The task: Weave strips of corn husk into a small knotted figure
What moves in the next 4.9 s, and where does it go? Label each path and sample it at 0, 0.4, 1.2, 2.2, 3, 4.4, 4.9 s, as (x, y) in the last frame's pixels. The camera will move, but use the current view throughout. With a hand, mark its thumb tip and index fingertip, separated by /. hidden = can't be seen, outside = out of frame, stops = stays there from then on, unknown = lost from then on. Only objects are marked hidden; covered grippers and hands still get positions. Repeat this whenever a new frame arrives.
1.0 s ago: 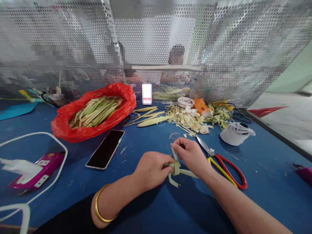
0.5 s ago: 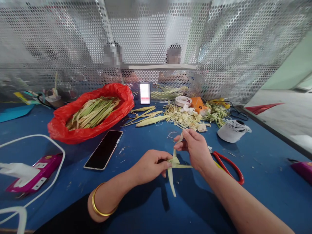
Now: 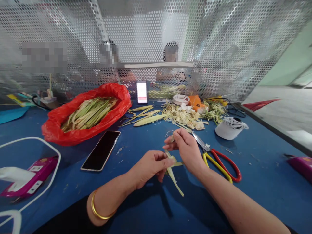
pale green woven corn husk knot: (171, 162) (169, 165) (165, 154) (153, 140) (155, 142) (160, 152) (163, 154)
left hand: (177, 160)/(169, 167) (178, 166)/(174, 174) (173, 155)/(172, 160) (159, 140)/(160, 139) (165, 144)/(162, 145) (170, 152)/(167, 160) (172, 157)/(168, 164)
right hand: (172, 132)/(173, 139) (170, 137)/(167, 141) (168, 135)/(170, 142) (154, 156)/(157, 166) (163, 146)/(165, 155) (164, 143)/(170, 151) (168, 141)/(172, 148)

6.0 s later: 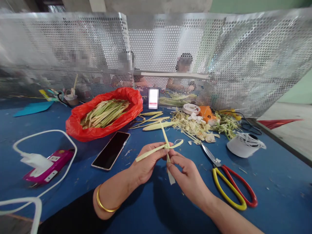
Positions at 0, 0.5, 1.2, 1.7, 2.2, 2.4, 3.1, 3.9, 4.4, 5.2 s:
pale green woven corn husk knot: (167, 147) (166, 147) (167, 150) (167, 152) (166, 151) (167, 156) (171, 163) (177, 175) (173, 162) (171, 158)
left hand: (173, 149)/(174, 145) (171, 148)/(172, 144) (174, 151)/(172, 149) (175, 149)/(171, 150) (167, 140)/(168, 150) (177, 153)/(171, 161) (179, 157)/(180, 169) (181, 179)/(178, 192) (174, 157)/(179, 161) (176, 157)/(177, 160)
right hand: (169, 161)/(175, 175) (168, 164)/(175, 176) (174, 154)/(172, 162) (174, 159)/(173, 170) (173, 151)/(172, 162) (175, 148)/(174, 151) (187, 140)/(190, 130) (173, 155)/(176, 164) (193, 139)/(190, 139) (175, 149)/(176, 155)

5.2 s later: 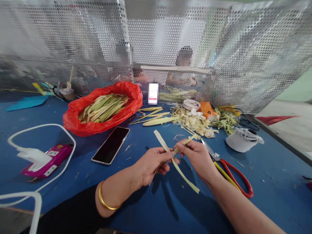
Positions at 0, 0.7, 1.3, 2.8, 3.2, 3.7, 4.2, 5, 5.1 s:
pale green woven corn husk knot: (172, 153) (171, 150) (171, 150) (173, 150) (166, 142) (164, 146) (166, 148) (173, 159) (171, 163)
left hand: (177, 152)/(177, 154) (173, 144)/(175, 149) (174, 147)/(174, 148) (170, 144)/(181, 144) (167, 139)/(173, 138) (169, 144)/(169, 144) (165, 140)/(175, 146) (178, 158)/(182, 164) (178, 165)/(181, 171)
right hand: (176, 144)/(176, 149) (174, 150)/(173, 154) (177, 149)/(177, 155) (183, 153)/(173, 153) (181, 149)/(176, 139) (169, 166)/(162, 166) (188, 143)/(179, 143) (180, 143)/(183, 132) (170, 153)/(170, 150)

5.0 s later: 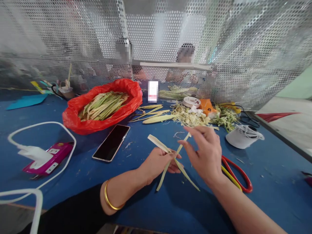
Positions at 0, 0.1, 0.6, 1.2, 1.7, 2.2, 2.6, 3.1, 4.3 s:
pale green woven corn husk knot: (173, 155) (171, 160) (175, 160) (169, 139) (168, 141) (167, 142) (167, 142) (174, 155) (171, 145)
left hand: (178, 154)/(182, 160) (178, 162)/(181, 167) (180, 172)/(185, 178) (174, 142)/(176, 135) (173, 143)/(177, 140) (175, 142)/(173, 139) (171, 141)/(171, 141) (178, 154)/(179, 157) (173, 145)/(175, 142)
right hand: (180, 140)/(183, 129) (170, 149)/(170, 147) (173, 149)/(168, 157) (165, 155)/(167, 161) (170, 155)/(168, 166) (179, 145)/(175, 147) (178, 141)/(174, 144) (177, 141)/(177, 147) (172, 147)/(173, 153)

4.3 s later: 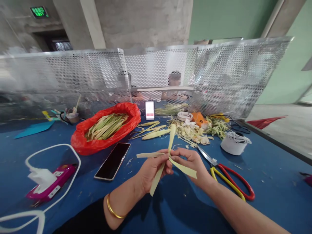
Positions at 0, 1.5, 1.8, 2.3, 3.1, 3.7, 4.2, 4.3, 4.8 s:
pale green woven corn husk knot: (169, 155) (176, 147) (170, 158) (168, 159) (174, 168) (165, 160) (164, 160) (165, 158) (164, 156)
left hand: (170, 154)/(173, 153) (169, 153)/(172, 144) (176, 156)/(175, 150) (171, 157)/(172, 157) (178, 168)/(178, 172) (169, 152)/(170, 159) (167, 154)/(168, 154) (168, 154)/(169, 154) (172, 156)/(169, 154)
right hand: (170, 156)/(172, 163) (183, 146)/(178, 149) (176, 154)/(175, 161) (175, 156)/(174, 163) (177, 149)/(181, 155) (168, 167)/(166, 172) (168, 166)/(165, 173) (170, 164)/(167, 171) (169, 166)/(166, 168)

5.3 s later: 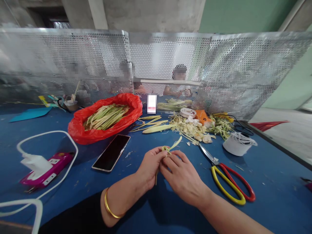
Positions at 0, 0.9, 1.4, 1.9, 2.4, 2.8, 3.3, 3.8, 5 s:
right hand: (164, 168)/(158, 165) (177, 151)/(174, 154) (176, 151)/(176, 157) (177, 149)/(182, 134) (171, 159)/(165, 160) (176, 150)/(178, 157) (173, 151)/(176, 157) (174, 150)/(178, 158) (174, 157)/(171, 157)

